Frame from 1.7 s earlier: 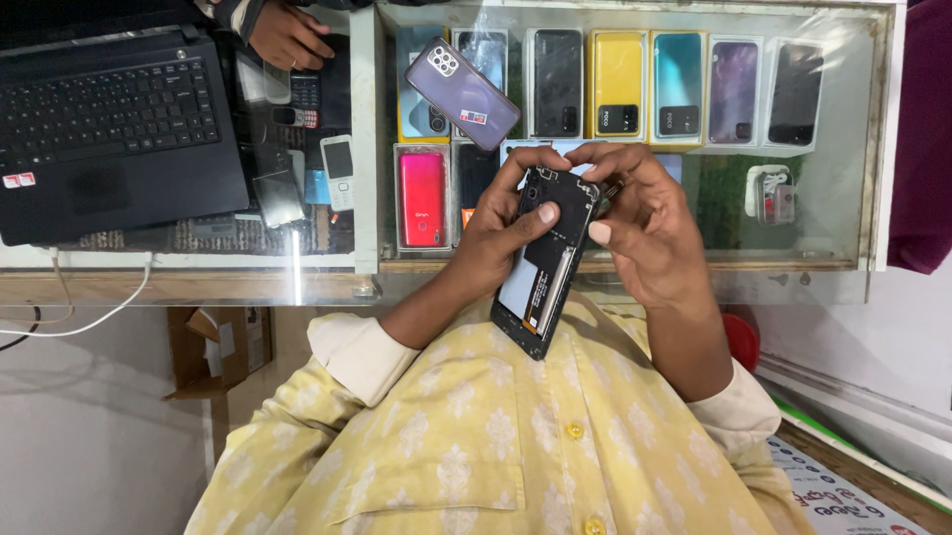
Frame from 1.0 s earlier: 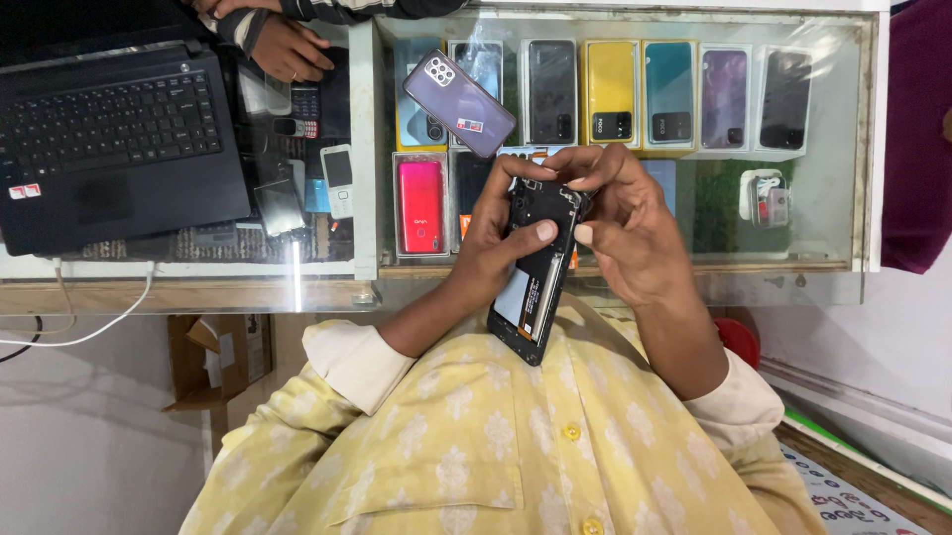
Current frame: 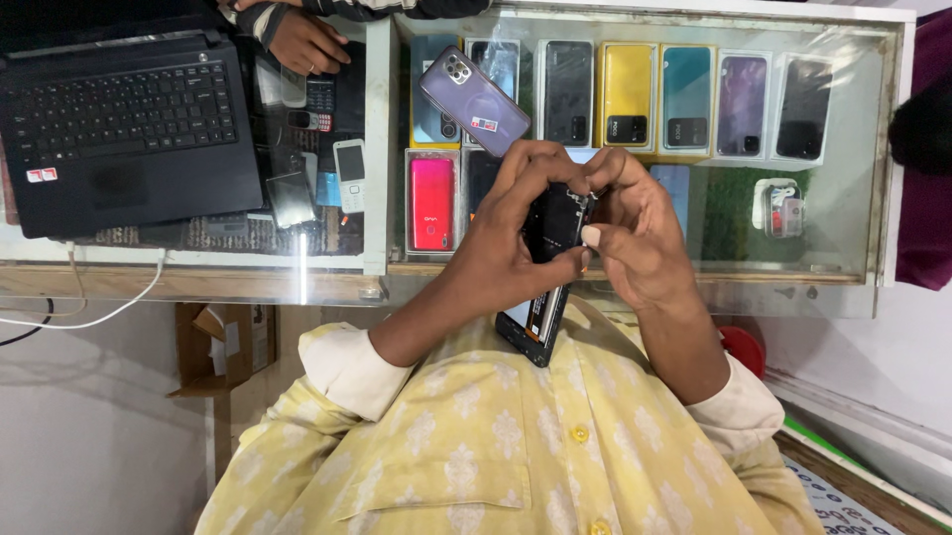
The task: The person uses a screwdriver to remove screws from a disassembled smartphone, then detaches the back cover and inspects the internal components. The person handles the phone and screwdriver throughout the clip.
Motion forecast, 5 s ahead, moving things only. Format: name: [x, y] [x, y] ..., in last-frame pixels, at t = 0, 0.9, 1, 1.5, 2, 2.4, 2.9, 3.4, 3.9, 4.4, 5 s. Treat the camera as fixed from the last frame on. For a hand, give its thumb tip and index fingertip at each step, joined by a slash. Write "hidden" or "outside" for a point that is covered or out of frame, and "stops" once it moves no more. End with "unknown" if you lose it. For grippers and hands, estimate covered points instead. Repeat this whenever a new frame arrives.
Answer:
disassembled smartphone: [547, 273] [541, 264] [541, 266] [547, 252] [545, 249] [644, 203] [600, 219] [582, 212] [592, 205] stops
black plastic motherboard cover: [558, 220] [549, 205] [539, 196] [515, 182] [476, 197] [475, 190] [486, 179] [473, 180] stops
left hand: [578, 256]/[582, 184] [562, 204]/[561, 183] [576, 202]/[559, 184] [533, 176]/[554, 144] [459, 149]/[532, 112] [444, 184]/[465, 150] [489, 190]/[475, 151] [535, 199]/[554, 181] [574, 234]/[576, 172] [573, 244]/[577, 186] [569, 244]/[574, 179]
right hand: [590, 236]/[597, 184] [580, 208]/[588, 173] [579, 203]/[587, 173] [594, 200]/[591, 170] [589, 193]/[582, 158] [705, 172]/[714, 138] [649, 189]/[653, 161] [636, 168]/[641, 133] [616, 193]/[631, 116] [614, 211]/[625, 123] [604, 207]/[608, 141]

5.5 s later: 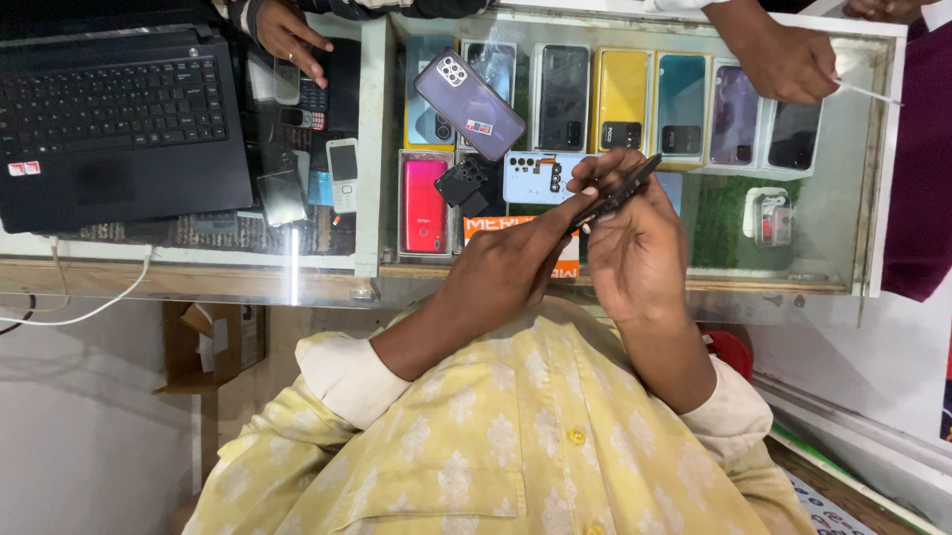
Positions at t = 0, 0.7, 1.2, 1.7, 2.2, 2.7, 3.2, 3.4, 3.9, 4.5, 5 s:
disassembled smartphone: [598, 205] [584, 206] [587, 212] [599, 212] [562, 205] [553, 198] [555, 203] [557, 205] [559, 206] [554, 203] [543, 206]
left hand: [564, 251]/[584, 189] [562, 245]/[555, 187] [556, 252]/[569, 193] [557, 249]/[579, 199] [545, 230]/[541, 177] [539, 234]/[534, 176] [539, 237]/[533, 183] [540, 239]/[534, 182] [547, 239]/[544, 180] [547, 224]/[544, 181] [550, 217]/[535, 176]
right hand: [610, 212]/[607, 162] [622, 205]/[607, 165] [636, 203]/[608, 177] [640, 196]/[613, 177] [620, 198]/[590, 163] [564, 221]/[595, 174] [556, 228]/[595, 181] [557, 229]/[602, 180] [561, 228]/[600, 180] [554, 231]/[586, 187] [571, 254]/[604, 228]

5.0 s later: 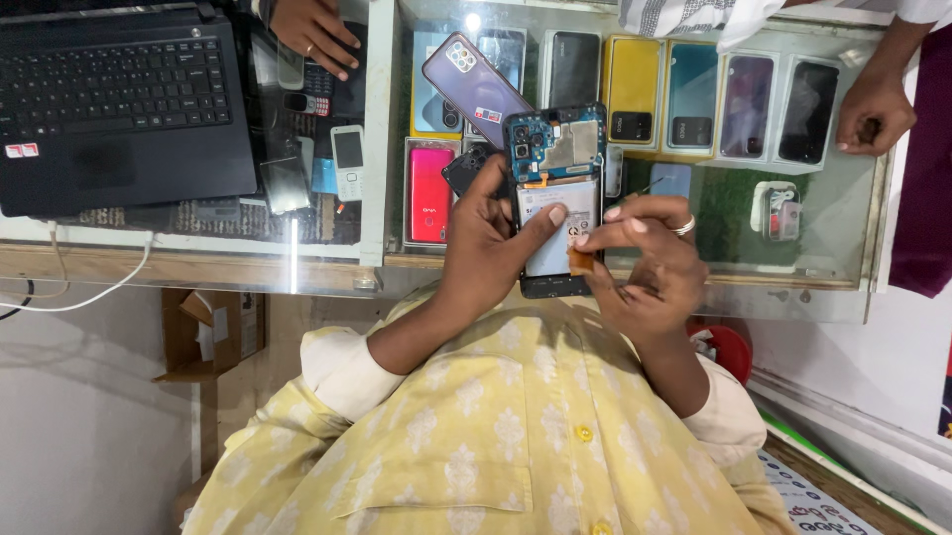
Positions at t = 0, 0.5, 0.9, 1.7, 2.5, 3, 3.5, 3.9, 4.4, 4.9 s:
disassembled smartphone: [556, 196] [539, 174] [556, 164] [568, 154] [569, 158] [591, 164] [600, 170] [602, 170] [603, 172] [607, 178]
left hand: [563, 208]/[548, 165] [548, 190]/[530, 138] [588, 191]/[544, 122] [571, 165]/[557, 114] [572, 166]/[557, 113] [571, 192]/[568, 119] [577, 196]/[576, 126] [575, 198]/[579, 130] [576, 199]/[581, 131] [576, 205]/[583, 140]
right hand: [584, 245]/[620, 220] [589, 280]/[594, 271] [601, 252]/[605, 239] [608, 289]/[618, 287] [753, 309]/[776, 309] [620, 275]/[632, 289] [631, 253]/[644, 265] [622, 289]/[609, 250] [619, 255]/[640, 271] [629, 263]/[641, 268]

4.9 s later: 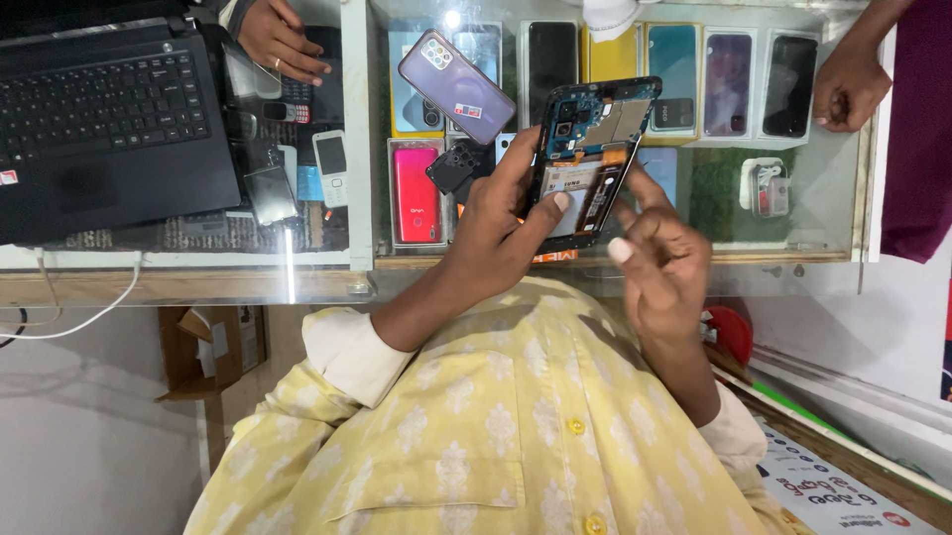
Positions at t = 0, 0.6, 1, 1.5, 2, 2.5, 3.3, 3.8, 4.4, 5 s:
disassembled smartphone: [589, 163] [579, 178] [586, 178] [606, 206] [613, 206] [600, 211] [598, 210] [618, 244] [624, 263] [620, 264]
left hand: [560, 193]/[562, 128] [560, 195]/[564, 132] [567, 209]/[569, 138] [592, 245]/[587, 168] [628, 228]/[622, 161] [627, 210]/[648, 177] [614, 221]/[621, 190] [638, 266]/[644, 220] [635, 275]/[654, 235] [635, 279]/[652, 235]
right hand: [617, 247]/[629, 252] [576, 243]/[586, 184] [592, 240]/[586, 209] [604, 269]/[612, 230] [609, 280]/[627, 224] [600, 281]/[618, 224] [592, 281]/[605, 230] [624, 274]/[632, 289] [635, 283]/[620, 270] [641, 283]/[622, 276]

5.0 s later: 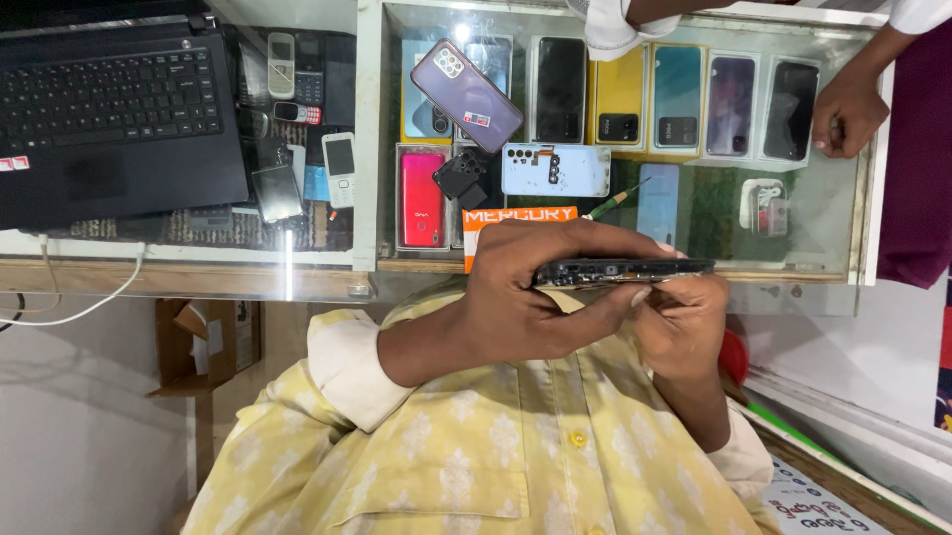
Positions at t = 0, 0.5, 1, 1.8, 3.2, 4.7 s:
disassembled smartphone: [620, 273] [600, 241] [539, 205] [564, 188] [590, 240] [466, 187]
left hand: [636, 286]/[654, 243] [615, 261]/[629, 212] [573, 209]/[585, 174] [591, 197]/[598, 159] [603, 258]/[610, 217] [478, 162]/[479, 135]
right hand: [640, 295]/[622, 287] [606, 290]/[607, 281] [669, 75]/[662, 19] outside/[910, 91] [609, 270]/[616, 250] outside

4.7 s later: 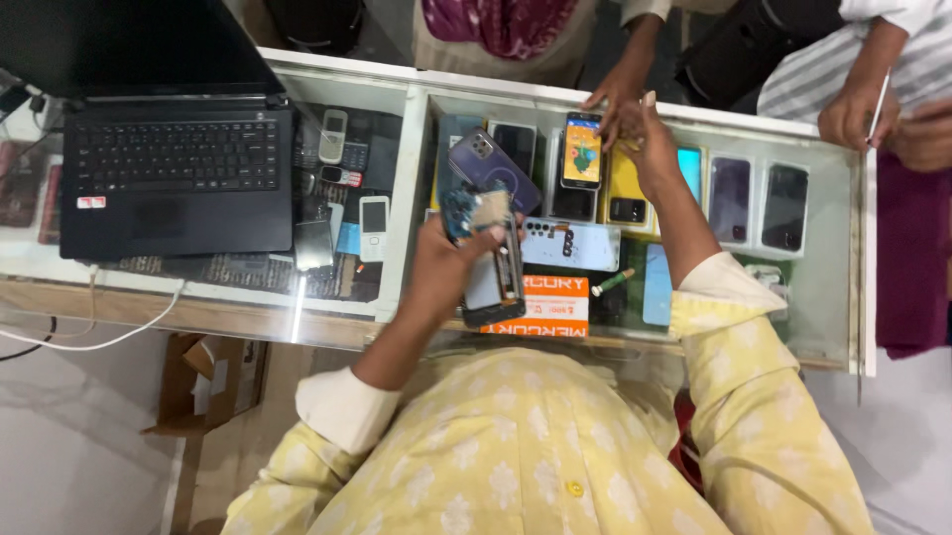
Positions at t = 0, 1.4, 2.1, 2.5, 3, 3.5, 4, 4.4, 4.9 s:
disassembled smartphone: [486, 253] [428, 217] [578, 250] [590, 260] [593, 268] [579, 269] [585, 270] [596, 280] [606, 301]
left hand: [499, 232]/[502, 209] [432, 192]/[413, 181] [591, 264]/[595, 216] [597, 275]/[612, 226] [587, 283]/[615, 237] [603, 285]/[605, 220] [605, 281]/[608, 221] [611, 293]/[620, 241] [614, 308]/[635, 265]
right hand: [649, 78]/[617, 89] outside/[785, 150] [616, 254]/[590, 203] [619, 265]/[602, 217] [627, 264]/[589, 223] [633, 276]/[613, 236] [636, 280]/[631, 255] [642, 296]/[636, 253] [653, 311]/[634, 278]

